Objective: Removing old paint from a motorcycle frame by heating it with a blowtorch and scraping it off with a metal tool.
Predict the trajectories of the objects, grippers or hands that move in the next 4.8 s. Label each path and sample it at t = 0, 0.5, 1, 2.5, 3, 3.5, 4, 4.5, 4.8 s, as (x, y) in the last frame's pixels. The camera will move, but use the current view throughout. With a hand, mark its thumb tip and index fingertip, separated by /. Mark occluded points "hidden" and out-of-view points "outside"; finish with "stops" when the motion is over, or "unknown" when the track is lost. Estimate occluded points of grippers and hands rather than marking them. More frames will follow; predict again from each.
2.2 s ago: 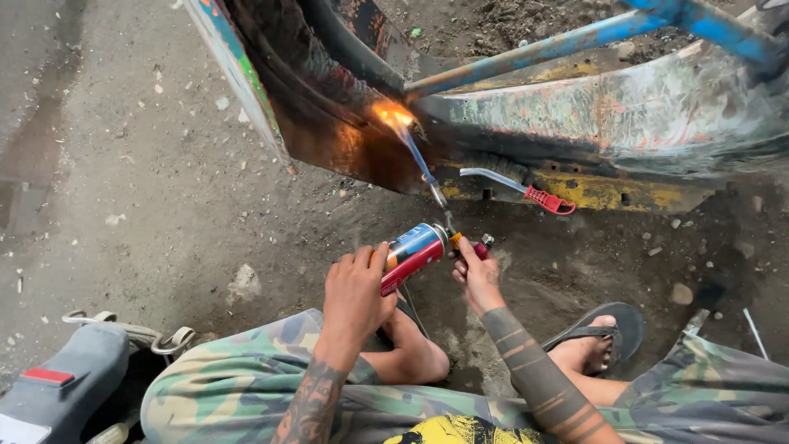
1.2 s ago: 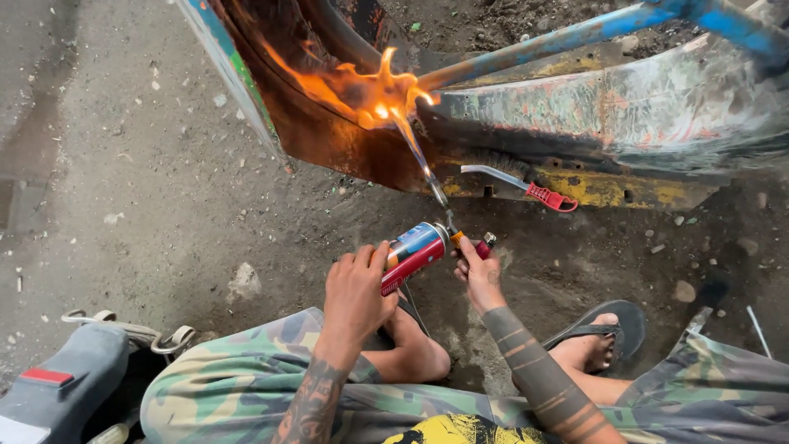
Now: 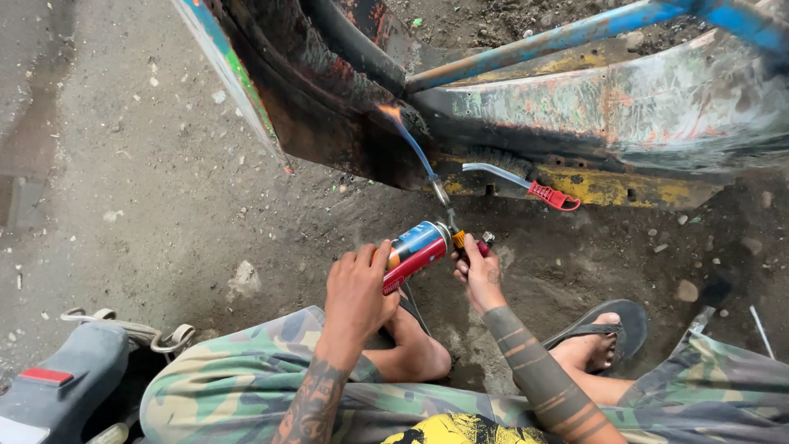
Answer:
red lighter: (483, 245) (485, 245) (487, 245) (487, 244) (487, 245) (487, 245) (488, 245) (500, 240) (488, 244)
right hand: (469, 234)/(462, 245) (470, 233)/(464, 244) (470, 233)/(466, 242) (467, 235)/(464, 243) (469, 235)/(465, 244) (470, 234)/(465, 244) (470, 234)/(466, 244) (478, 228)/(477, 237) (468, 232)/(467, 242)

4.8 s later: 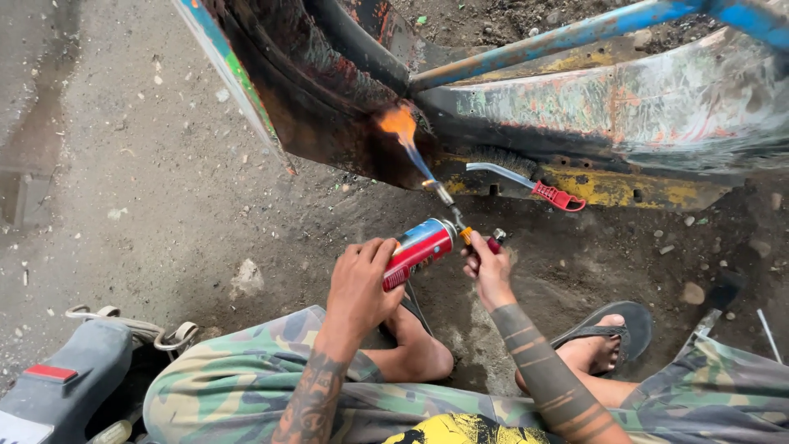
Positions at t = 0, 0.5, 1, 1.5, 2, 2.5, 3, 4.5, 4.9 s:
red gas canister blowtorch: (418, 248) (418, 245) (415, 244) (427, 240) (433, 239) (425, 240) stops
red lighter: (494, 243) (470, 249) (466, 255) (476, 262) (484, 258) (484, 254) stops
left hand: (399, 288)/(394, 239) (404, 280)/(408, 237) (416, 274)/(387, 226) (434, 271)/(387, 208) (437, 269)/(396, 210) (428, 271)/(386, 214) stops
right hand: (474, 231)/(474, 241) (455, 239)/(454, 247) (453, 243)/(448, 252) (463, 250)/(457, 258) (471, 244)/(461, 255) (466, 241)/(463, 249) (467, 242)/(462, 250) (464, 239)/(453, 253) (465, 239)/(453, 253)

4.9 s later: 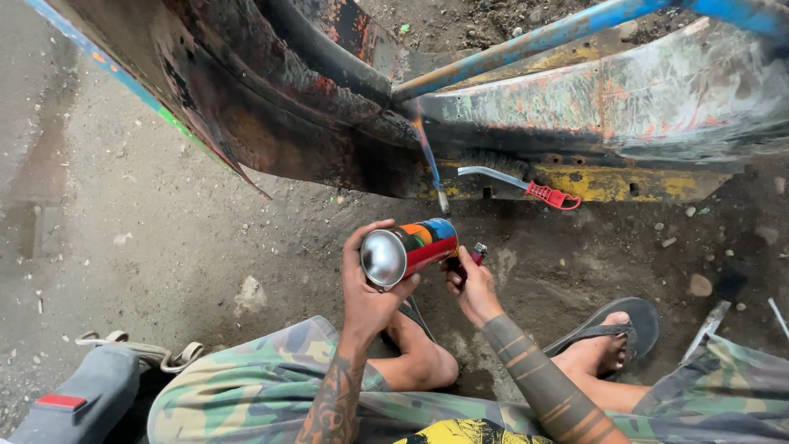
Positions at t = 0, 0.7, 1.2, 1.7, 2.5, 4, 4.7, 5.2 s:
red gas canister blowtorch: (418, 247) (416, 242) (420, 234) (418, 222) (425, 214) (425, 213) (424, 216) (438, 221)
red lighter: (476, 257) (473, 258) (495, 251) (496, 250) (486, 247) (476, 242) (475, 254) (494, 257)
left hand: (424, 279)/(378, 225) (422, 273)/(378, 217) (425, 262)/(382, 204) (418, 251)/(376, 193) (424, 244)/(385, 184) (423, 243)/(383, 183) (424, 244)/(382, 185) (437, 249)/(398, 190)
right hand: (462, 242)/(452, 257) (465, 241)/(451, 254) (483, 243)/(475, 249) (486, 250)/(486, 257) (473, 248)/(471, 250) (467, 245)/(472, 243) (485, 252)/(493, 240) (555, 221)/(573, 197)

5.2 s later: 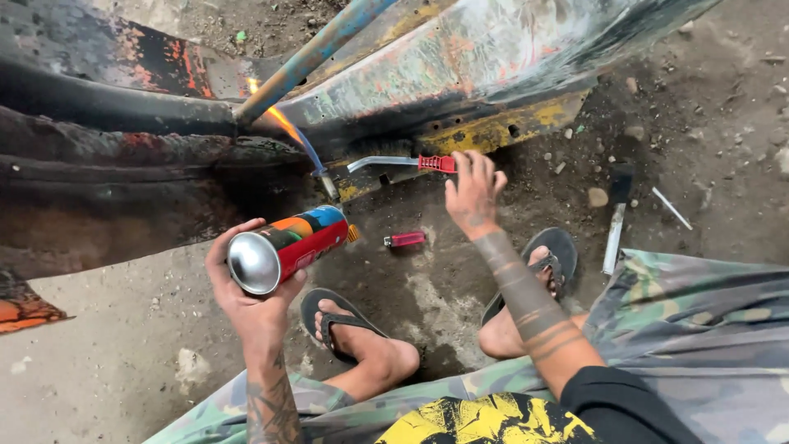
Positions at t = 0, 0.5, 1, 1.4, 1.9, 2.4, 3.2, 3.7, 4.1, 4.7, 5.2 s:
red gas canister blowtorch: (298, 243) (295, 237) (296, 227) (282, 226) (288, 222) (285, 226) (264, 216) (266, 211) (265, 210) (258, 214) (261, 220)
metal paint scraper: (616, 222) (616, 222) (616, 222) (616, 222) (632, 205) (518, 161) (377, 100) (376, 97) (361, 104) (357, 110) (346, 125)
left hand: (311, 270)/(237, 231) (296, 271)/(234, 220) (287, 256)/(256, 206) (290, 256)/(228, 198) (282, 258)/(248, 185) (276, 261)/(251, 183) (262, 261)/(229, 187) (265, 251)/(222, 183) (264, 252)/(222, 181) (258, 257)/(215, 182) (260, 268)/(223, 190)

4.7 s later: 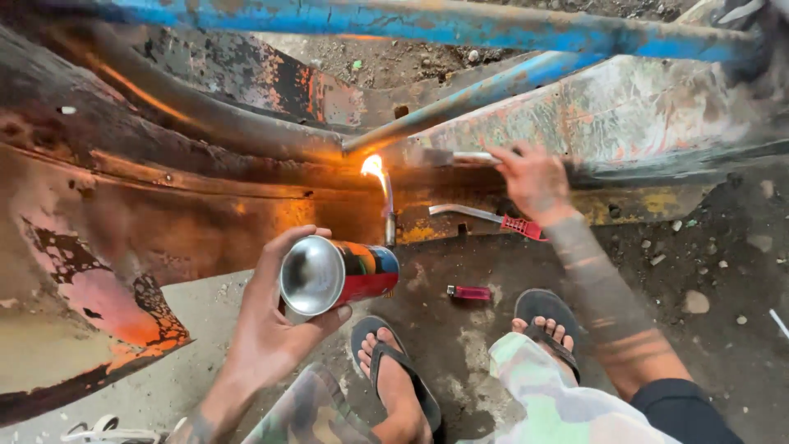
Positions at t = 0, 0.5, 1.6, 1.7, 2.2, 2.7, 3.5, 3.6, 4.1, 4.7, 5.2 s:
metal paint scraper: (462, 158) (450, 174) (470, 191) (468, 190) (473, 198) (476, 199) (478, 201) (476, 199) (477, 200) (469, 192) (465, 194)
left hand: (343, 318)/(321, 232) (341, 327)/(325, 241) (315, 313)/(287, 261) (315, 313)/(291, 267) (307, 310)/(318, 292) (332, 317)/(343, 296) (344, 327)/(344, 293) (345, 329)/(345, 292) (345, 324)/(351, 296) (345, 319)/(354, 293) (342, 318)/(350, 288)
right hand: (503, 164)/(488, 145) (490, 208)/(477, 177) (502, 226)/(496, 199) (503, 227)/(497, 199) (507, 238)/(505, 211) (509, 242)/(506, 215) (506, 241)/(504, 214) (506, 242)/(505, 215) (506, 241)/(506, 214) (496, 241)/(490, 210) (490, 239)/(484, 208)

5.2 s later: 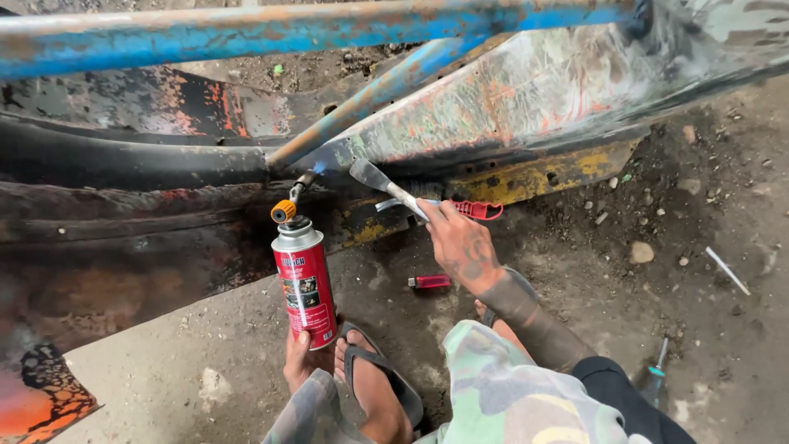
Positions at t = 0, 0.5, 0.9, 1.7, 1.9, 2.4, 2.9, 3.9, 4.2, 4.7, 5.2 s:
red gas canister blowtorch: (304, 281) (298, 281) (301, 283) (306, 286) (303, 283) (293, 287) (297, 298) (305, 298) (322, 318) (344, 303) (367, 294)
metal paint scraper: (394, 190) (383, 190) (360, 180) (352, 184) (362, 188) (373, 186) (395, 177) (400, 175) (403, 175) (474, 172) (486, 180)
left hand: (303, 336)/(310, 304) (298, 335)/(302, 303) (299, 339)/(301, 305) (306, 338)/(311, 303) (305, 335)/(309, 304) (291, 344)/(276, 307) (281, 352)/(246, 310) (286, 348)/(255, 301) (298, 370)/(274, 328) (364, 394)/(346, 338) (355, 302)/(364, 316)
right hand: (434, 228)/(421, 199) (421, 229)/(410, 199) (393, 215)/(383, 186) (386, 219)/(379, 191) (395, 226)/(385, 195) (408, 221)/(398, 191) (430, 214)/(419, 185) (437, 210)/(425, 181) (440, 210)/(431, 183) (502, 215)/(497, 185) (516, 220)/(510, 194)

